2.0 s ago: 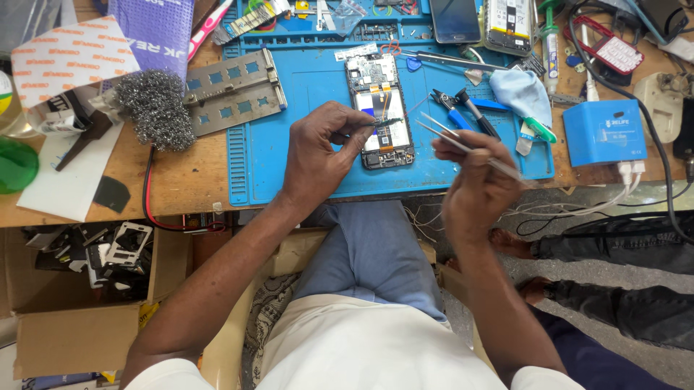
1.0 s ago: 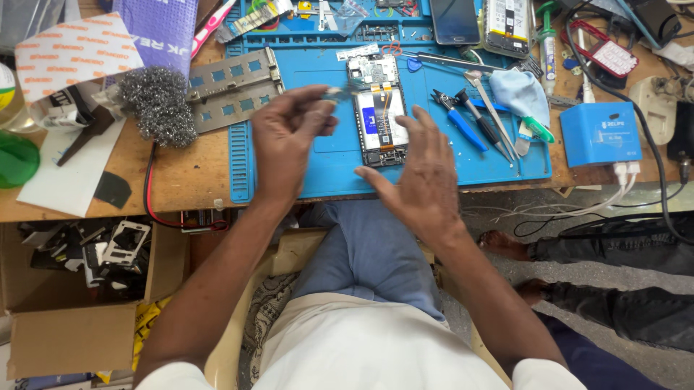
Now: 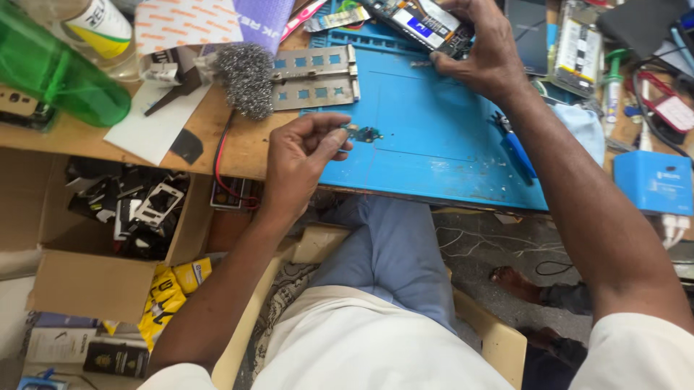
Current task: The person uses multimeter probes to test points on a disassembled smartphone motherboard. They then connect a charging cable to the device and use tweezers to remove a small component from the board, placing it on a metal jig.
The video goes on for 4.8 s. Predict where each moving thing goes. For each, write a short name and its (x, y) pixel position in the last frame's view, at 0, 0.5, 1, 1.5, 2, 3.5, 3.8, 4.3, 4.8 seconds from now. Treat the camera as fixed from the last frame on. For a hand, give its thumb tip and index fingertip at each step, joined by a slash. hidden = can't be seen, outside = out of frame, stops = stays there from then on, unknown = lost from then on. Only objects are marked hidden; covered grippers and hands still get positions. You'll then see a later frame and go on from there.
small blue-green circuit board: (362, 133) (387, 120) (395, 112) (408, 115) (412, 117) (401, 112) (429, 156) (434, 161) (389, 128)
left hand: (341, 133)/(348, 120) (371, 117)/(370, 107) (396, 113)/(392, 106) (403, 119)/(398, 114) (405, 126)/(402, 122) (386, 112)/(395, 99) (414, 150)/(422, 142) (417, 165)/(425, 147) (367, 139)/(369, 122)
right hand: (427, 52)/outside (403, 138)/(407, 115) (440, 121)/(446, 99) (414, 118)/(433, 79) (415, 117)/(443, 72) (445, 74)/(441, 50) (447, 170)/(452, 146) (451, 172)/(454, 159) (381, 235)/(401, 180)

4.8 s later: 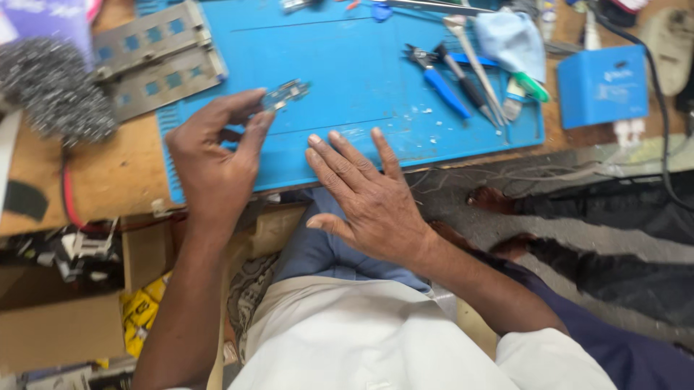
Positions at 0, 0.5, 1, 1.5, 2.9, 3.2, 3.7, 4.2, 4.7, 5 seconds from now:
small blue-green circuit board: (286, 94) (320, 109) (251, 114) (249, 112) (243, 84) (242, 89) (249, 93) (294, 110) (343, 112) (344, 118)
light blue cloth: (511, 42) (511, 42) (511, 42) (489, 49) (331, 107) (334, 112) (338, 89) (411, 103) (445, 90) (445, 90)
left hand: (265, 115)/(258, 94) (301, 122)/(296, 100) (237, 131)/(226, 113) (229, 136)/(213, 118) (230, 110)/(218, 91) (235, 111)/(219, 91) (234, 112)/(223, 95) (276, 130)/(270, 107) (327, 125)/(324, 106) (329, 126)/(324, 108)
right hand: (313, 222)/(322, 151) (418, 184)/(415, 149) (523, 116)/(535, 75) (537, 70)/(520, 69) (311, 109)/(300, 93) (325, 76)/(318, 74) (346, 115)/(333, 94) (429, 117)/(405, 99) (366, 118)/(363, 100) (368, 121)/(367, 106)

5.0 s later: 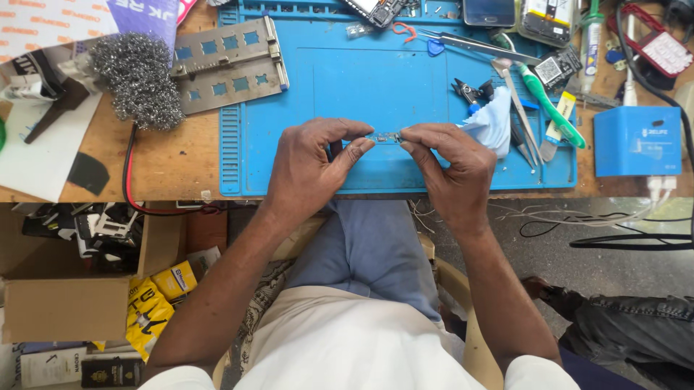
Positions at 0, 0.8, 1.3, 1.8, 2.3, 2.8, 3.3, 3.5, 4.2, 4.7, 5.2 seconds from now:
small blue-green circuit board: (385, 138) (384, 143) (383, 144) (380, 138) (378, 136) (390, 148) hidden hidden hidden (220, 92) (401, 114)
perforated metal jig: (229, 65) (229, 65) (229, 65) (229, 65) (229, 65) (229, 65) (229, 65) (229, 65) (231, 57) (355, 108) (397, 157)
left hand: (371, 143)/(368, 127) (366, 147)/(365, 143) (367, 148)/(367, 140) (362, 135)/(354, 143) (362, 133)/(354, 144) (391, 128)/(395, 131) (288, 153)/(291, 141) (295, 191)/(281, 169) (207, 73)/(195, 25) (227, 109)/(245, 60) (406, 125)/(408, 103)
right hand: (407, 143)/(408, 130) (399, 146)/(402, 132) (400, 148)/(405, 136) (396, 148)/(402, 128) (397, 145)/(399, 126) (382, 170)/(413, 123) (470, 187)/(469, 165) (481, 186)/(472, 166) (308, 82)/(289, 50) (379, 109)/(371, 100) (429, 129)/(426, 103)

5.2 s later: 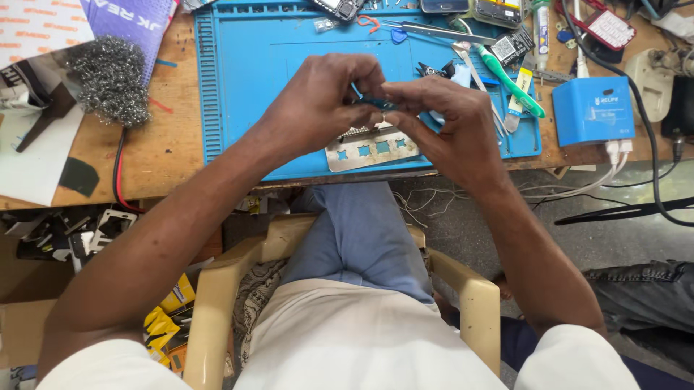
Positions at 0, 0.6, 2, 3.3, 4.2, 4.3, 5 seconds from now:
small blue-green circuit board: (372, 102) (411, 117) (403, 133) (406, 135) (408, 134) stops
left hand: (378, 113)/(377, 91) (400, 101)/(400, 94) (400, 112)/(399, 108) (402, 112)/(399, 110) (402, 111)/(401, 107) (401, 112)/(400, 108) (376, 129)/(382, 99)
right hand: (399, 114)/(394, 90) (422, 132)/(425, 114) (421, 147)/(432, 119) (402, 155)/(426, 119) (403, 150)/(426, 115) (403, 150)/(430, 114) (404, 146)/(423, 116)

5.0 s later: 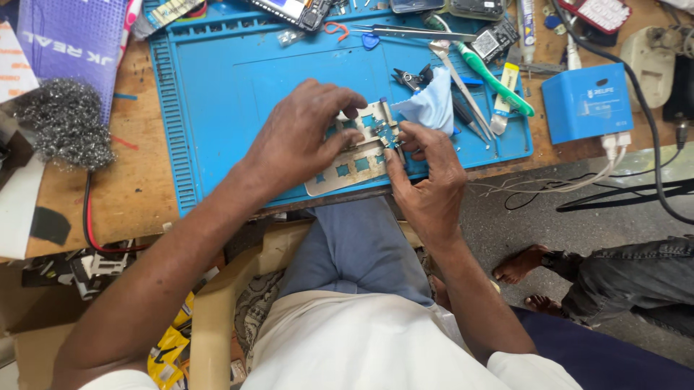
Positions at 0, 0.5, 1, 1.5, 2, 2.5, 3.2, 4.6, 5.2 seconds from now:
small blue-green circuit board: (387, 135) (386, 133) (385, 135) (387, 137) (386, 135) (387, 134) (386, 135) (387, 133) (369, 135)
perforated metal jig: (349, 151) (348, 150) (347, 151) (347, 152) (345, 148) (346, 148) (346, 147) (343, 148) (330, 149)
left hand: (357, 137)/(360, 106) (377, 152)/(378, 106) (376, 147)/(381, 104) (377, 151)/(383, 103) (347, 156)/(349, 119) (352, 151)/(351, 140) (366, 149)/(357, 138) (320, 164)/(319, 146) (327, 153)/(321, 142)
right hand: (388, 152)/(404, 121) (388, 153)/(403, 121) (388, 154)/(397, 131) (386, 159)/(402, 97) (387, 159)/(400, 98) (386, 158)/(398, 103) (384, 159)/(396, 107) (384, 156)/(396, 107) (364, 160)/(373, 115)

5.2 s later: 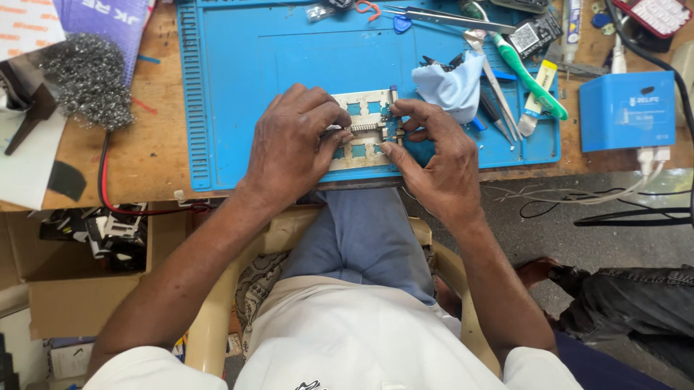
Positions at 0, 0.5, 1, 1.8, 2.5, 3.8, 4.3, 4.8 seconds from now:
small blue-green circuit board: (390, 122) (390, 125) (391, 124) hidden hidden (370, 128) stops
perforated metal jig: (349, 133) (350, 131) (351, 132) (358, 129) (358, 125) (359, 122) (328, 128) (324, 134)
left hand: (345, 137)/(341, 125) (352, 137)/(344, 125) (353, 138)/(343, 126) (351, 133)/(335, 123) (339, 127)/(338, 125) (343, 126)/(326, 122) (296, 136)/(298, 121) (248, 167)/(235, 149)
right hand: (383, 148)/(397, 102) (403, 151)/(424, 96) (380, 151)/(403, 98) (366, 132)/(358, 120) (364, 128)/(370, 118) (381, 39)/(405, 40) (499, 168)/(509, 165) (509, 151)/(515, 146)

